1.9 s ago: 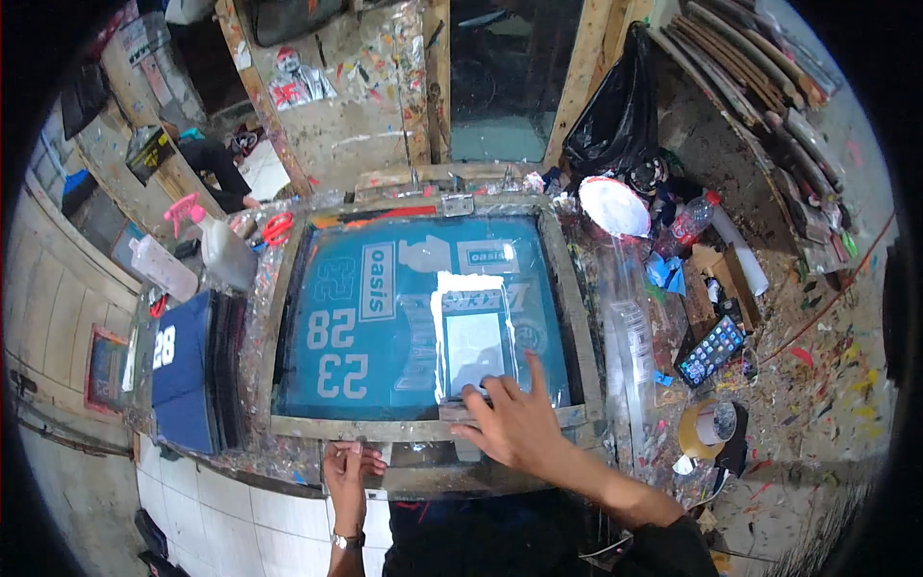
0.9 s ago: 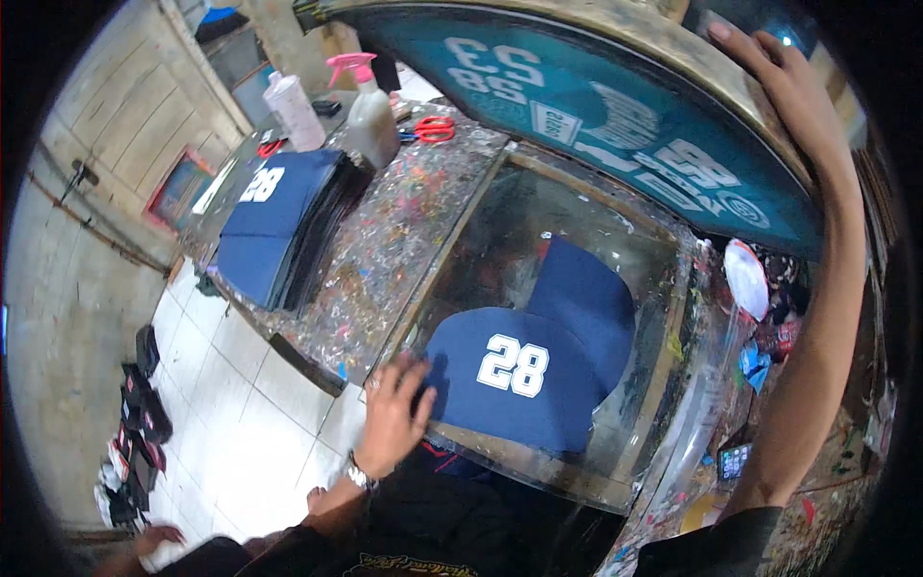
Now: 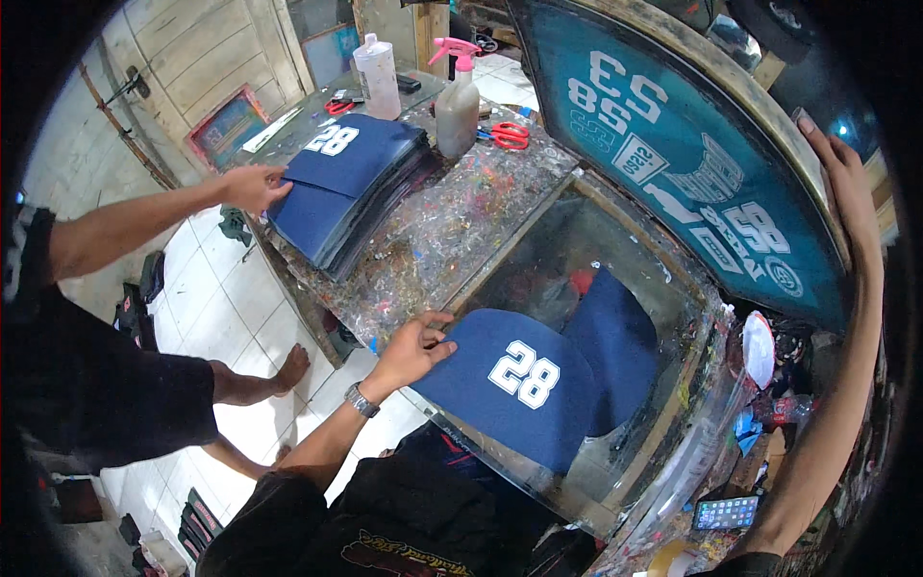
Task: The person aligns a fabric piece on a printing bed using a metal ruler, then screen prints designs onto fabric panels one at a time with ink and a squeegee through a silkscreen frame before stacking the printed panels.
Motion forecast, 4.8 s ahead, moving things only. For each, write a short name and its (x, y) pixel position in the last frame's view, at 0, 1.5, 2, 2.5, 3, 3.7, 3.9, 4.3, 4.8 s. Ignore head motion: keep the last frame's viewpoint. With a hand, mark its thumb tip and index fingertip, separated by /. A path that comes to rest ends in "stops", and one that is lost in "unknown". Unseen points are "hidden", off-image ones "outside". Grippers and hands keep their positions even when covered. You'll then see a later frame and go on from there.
wooden silkscreen frame with teal mesh: (678, 159) (718, 149) (704, 158) (690, 166) (613, 280) (583, 300) (585, 304) (582, 303) (651, 265)
small squeegee: (805, 123) hidden hidden (799, 126) (647, 354) (622, 335) (637, 308) (580, 398) (706, 330)
navy fabric cap panel: (508, 384) (438, 152) (438, 152) (438, 152) hidden hidden hidden hidden hidden
navy fabric cap panel: (614, 343) (614, 343) (611, 351) (598, 358) (586, 417) stops
left hand: (454, 343)/(449, 313) (725, 200)/(701, 110) (552, 367)/(572, 320) (533, 372)/(558, 326) (486, 322)/(463, 293) (460, 362)/(446, 359) (461, 364)/(443, 361) (458, 362)/(446, 362) (497, 272)/(486, 249)
right hand: (801, 121)/(808, 138) (796, 85)/(819, 135) unknown

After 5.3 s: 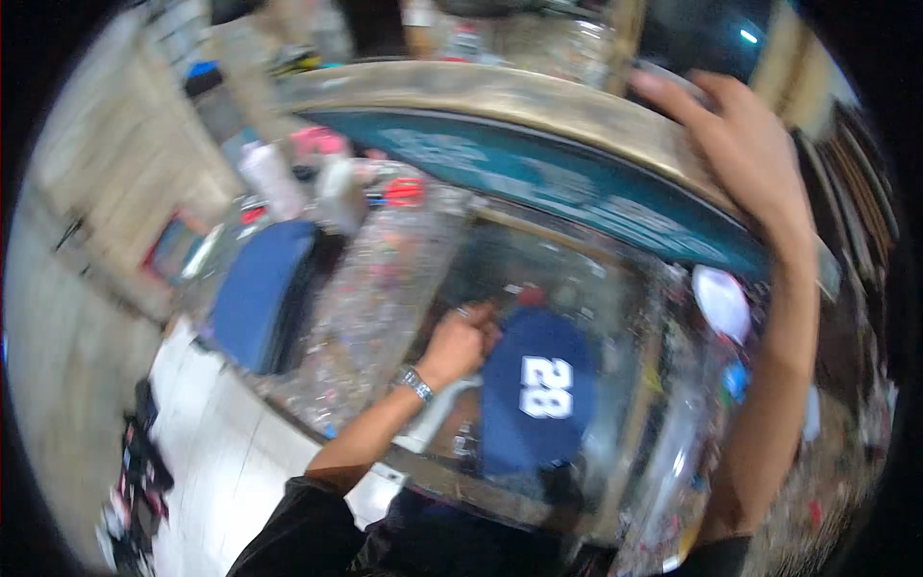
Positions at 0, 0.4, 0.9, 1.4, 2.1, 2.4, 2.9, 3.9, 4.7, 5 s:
wooden silkscreen frame with teal mesh: (541, 166) (541, 162) (546, 153) (566, 154) (579, 175) (574, 182) (572, 180) (590, 195) (520, 333) (524, 335)
small squeegee: (666, 81) (685, 83) (690, 86) (663, 63) (664, 72) hidden hidden hidden (570, 341) (565, 354)
navy fabric cap panel: (537, 389) (204, 265) (217, 263) (217, 263) (217, 263) (217, 263) (217, 263) (217, 263) hidden hidden
navy fabric cap panel: (260, 293) (260, 293) (262, 275) (261, 264) hidden hidden hidden hidden hidden hidden
left hand: (489, 333)/(493, 319) (173, 308)/(172, 308) (303, 290)/(282, 277) (283, 268)/(281, 269) (504, 352)/(501, 355) (516, 353)/(511, 354) (511, 363)/(496, 357) (509, 451)/(490, 379) (421, 413)/(410, 413) (419, 419)/(411, 415)
right hand: (651, 76)/(682, 101) (669, 79)/(717, 87) (671, 73)/(718, 86) (643, 60)/(686, 85) (648, 75)/(691, 103) (666, 54)/(705, 110) (642, 51)/(704, 124) (660, 112)/(707, 143) (561, 347)/(573, 334) (555, 361)/(568, 352)

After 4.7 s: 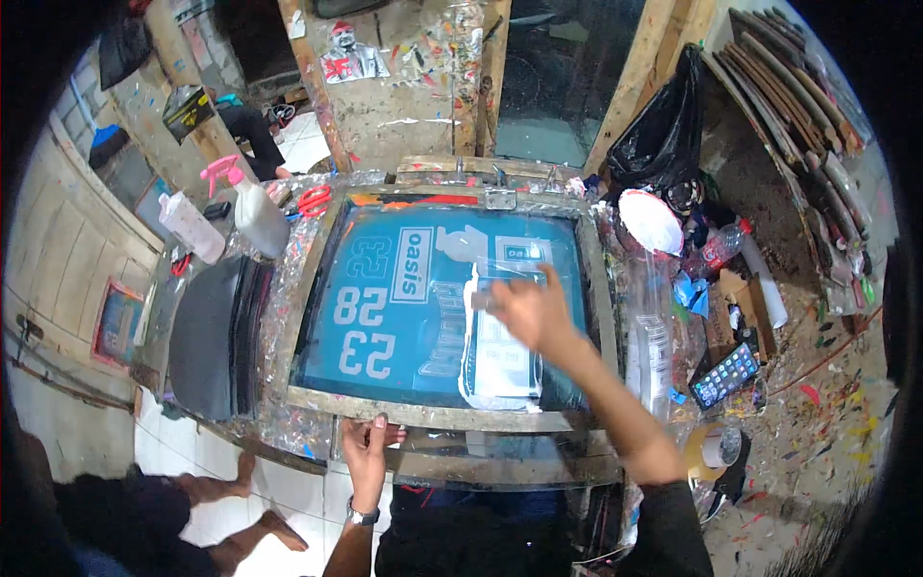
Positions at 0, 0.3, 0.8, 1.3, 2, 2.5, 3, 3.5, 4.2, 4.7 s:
wooden silkscreen frame with teal mesh: (447, 306) (452, 306) (456, 297) (482, 179) (439, 148) (429, 293) (439, 307) (445, 309) (438, 273) (432, 148)
small squeegee: (498, 299) (497, 312) (496, 382) (526, 90) (517, 32) (492, 344) (487, 290) (492, 271) (520, 318) (534, 54)
black fabric cap panel: hidden hidden hidden (473, 344) (209, 316) stops
black fabric cap panel: hidden hidden hidden hidden (487, 343) (467, 426) (467, 426) (467, 426) (467, 426) (442, 358)
left hand: (379, 412)/(371, 414) (380, 417)/(373, 417) (348, 405)/(347, 401) (419, 308)/(407, 304) (467, 440)/(466, 390) (364, 388)/(345, 373) (385, 417)/(377, 420) (386, 419)/(382, 420) (347, 372)/(330, 358) (377, 358)/(363, 348)
right hand: (491, 307)/(499, 291) (490, 323)/(500, 310) (480, 395)/(518, 368) (513, 121)/(543, 88) (484, 31)/(568, 63) (483, 346)/(514, 327) (496, 304)/(492, 297) (498, 276)/(502, 262) (497, 331)/(553, 303) (501, 63)/(564, 70)

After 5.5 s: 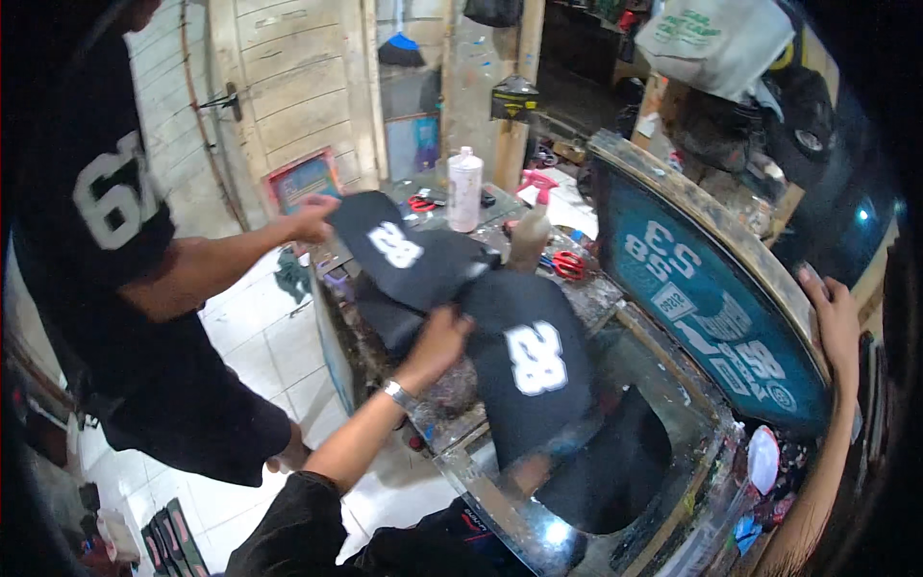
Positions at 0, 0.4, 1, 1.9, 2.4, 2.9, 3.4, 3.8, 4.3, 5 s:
wooden silkscreen frame with teal mesh: (707, 296) (714, 287) (735, 275) (733, 278) (731, 274) (729, 274) (730, 275) (731, 276) (728, 279) (611, 411)
small squeegee: (810, 277) (802, 246) hidden hidden hidden hidden hidden hidden hidden (590, 500)
black fabric cap panel: (531, 361) (450, 273) (450, 273) (450, 273) hidden hidden hidden hidden hidden hidden
left hand: (466, 315)/(458, 318) (523, 327)/(523, 281) (752, 321)/(735, 239) (741, 311)/(725, 272) (737, 308)/(723, 270) (739, 309)/(726, 273) (739, 310)/(726, 272) (739, 312)/(727, 274) (703, 307)/(703, 293) (501, 446)/(490, 436)
right hand: (807, 269)/(822, 285) (794, 247)/(808, 271) (803, 214)/(813, 244) (804, 212)/(812, 242) (802, 210)/(809, 242) (800, 211)/(810, 242) (801, 209)/(809, 245) (801, 210)/(811, 245) (799, 231)/(807, 257) (595, 508)/(605, 501)

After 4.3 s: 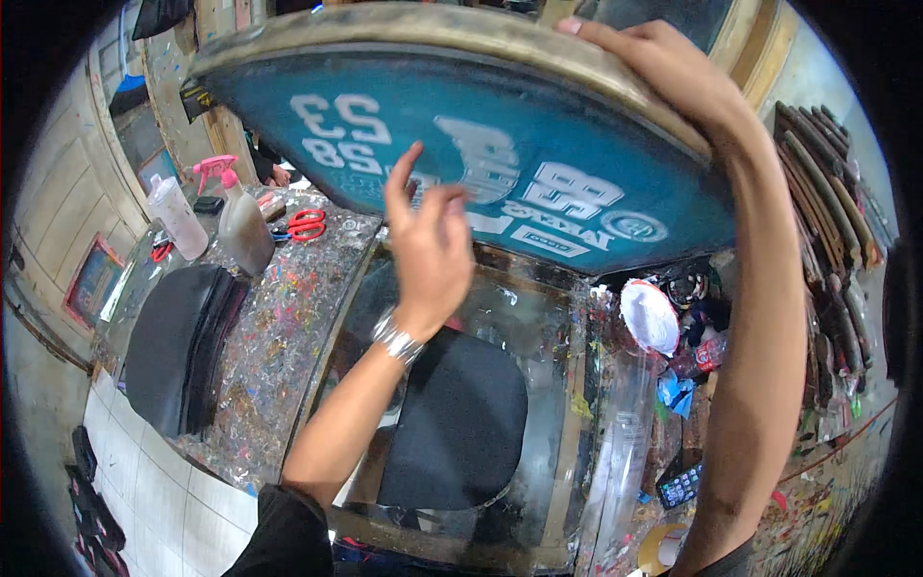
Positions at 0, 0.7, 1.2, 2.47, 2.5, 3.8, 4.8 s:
wooden silkscreen frame with teal mesh: (476, 151) (423, 370) (423, 374) (430, 374) (434, 375) (436, 375) (483, 216)
small squeegee: hidden (453, 479) (462, 429) (457, 479) (461, 479) (462, 479) hidden
black fabric cap panel: (456, 421) hidden hidden hidden hidden hidden (210, 365)
left hand: (458, 205)/(452, 186) (329, 466)/(321, 455) (325, 470)/(314, 459) (327, 462)/(319, 464) (331, 462)/(322, 463) (300, 461)/(298, 454) (221, 346)/(184, 318)
right hand: (568, 33)/(608, 72) (466, 483)/(470, 473) (476, 433)/(473, 419) (475, 482)/(482, 470) (476, 483)/(483, 473) (450, 491)/(491, 475) (582, 77)/(640, 131)

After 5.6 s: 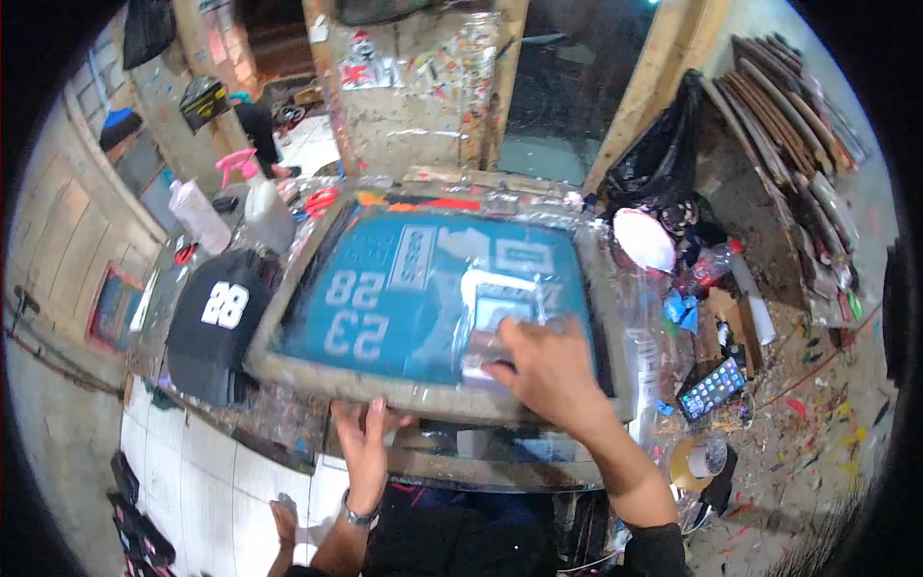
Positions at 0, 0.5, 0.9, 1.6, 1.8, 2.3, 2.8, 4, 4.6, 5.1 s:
wooden silkscreen frame with teal mesh: (440, 303) (439, 314) (448, 311) (445, 311) (446, 310) (462, 221) (458, 140) (424, 261) (441, 314) (441, 310)
small squeegee: (490, 353) (488, 299) (495, 270) (491, 357) (484, 402) (534, 156) hidden (516, 241) (501, 362) (489, 388)
black fabric cap panel: (489, 340) (489, 340) (489, 340) (489, 340) (489, 340) (489, 340) (220, 307) (208, 325) (208, 325) hidden
left hand: (374, 394)/(359, 384) (379, 419)/(370, 423) (383, 417)/(377, 423) (381, 421)/(372, 420) (377, 417)/(369, 416) (461, 277)/(410, 244) (161, 321)/(152, 329) (393, 381)/(347, 326) (389, 415)/(379, 413) (385, 416)/(377, 417)
right hand: (488, 355)/(509, 333) (494, 300)/(489, 292) (491, 285)/(489, 270) (503, 364)/(501, 351) (491, 418)/(495, 391) (507, 167)/(576, 168) (497, 47)/(561, 93) (493, 253)/(548, 233) (511, 362)/(509, 357) (490, 391)/(501, 382)

